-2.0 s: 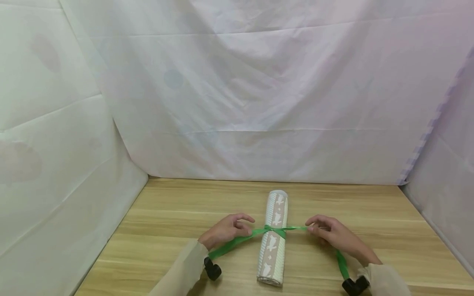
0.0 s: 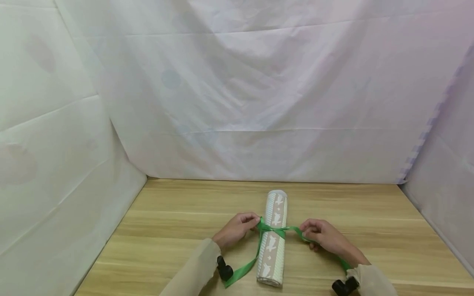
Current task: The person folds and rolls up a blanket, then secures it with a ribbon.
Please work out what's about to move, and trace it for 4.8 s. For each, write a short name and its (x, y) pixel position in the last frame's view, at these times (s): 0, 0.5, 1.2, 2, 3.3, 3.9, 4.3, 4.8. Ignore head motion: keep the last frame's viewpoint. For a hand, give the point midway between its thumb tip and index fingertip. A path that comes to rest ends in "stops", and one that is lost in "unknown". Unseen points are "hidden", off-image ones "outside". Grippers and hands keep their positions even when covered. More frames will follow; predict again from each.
left hand: (262, 224) (263, 225) (263, 224) (263, 224) (270, 221) (265, 213) (267, 218) (257, 209)
right hand: (302, 234) (302, 218) (283, 203) (269, 202) (267, 224) (270, 225) stops

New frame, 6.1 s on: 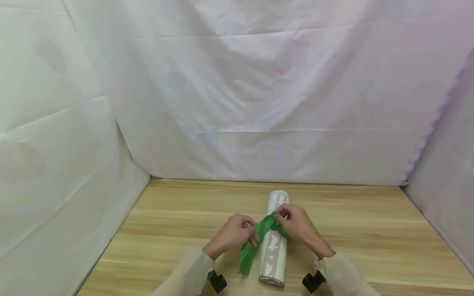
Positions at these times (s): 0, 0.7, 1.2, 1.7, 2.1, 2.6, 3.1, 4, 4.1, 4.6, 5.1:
left hand: (259, 232) (292, 259) (291, 258) (273, 230) (272, 218) (276, 218) (277, 220) (277, 227) stops
right hand: (276, 218) (275, 218) (275, 219) (274, 219) (274, 220) (273, 221) (273, 234) (281, 235) (282, 235) (282, 231) (276, 226)

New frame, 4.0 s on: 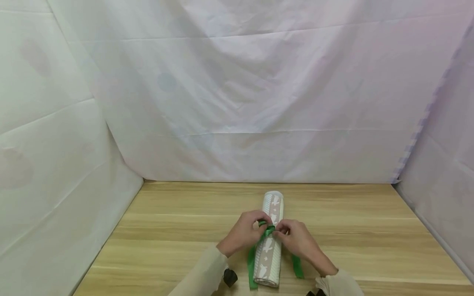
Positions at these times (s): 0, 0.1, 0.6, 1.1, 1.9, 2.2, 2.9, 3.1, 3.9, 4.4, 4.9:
left hand: (271, 228) (271, 231) (270, 235) (269, 231) (268, 227) (266, 227) (264, 227) (265, 227) (263, 222) (261, 220) (259, 223)
right hand: (275, 236) (276, 236) (276, 232) (270, 227) (270, 226) (269, 227) (271, 227) (271, 228) (273, 227) (276, 227) (286, 226)

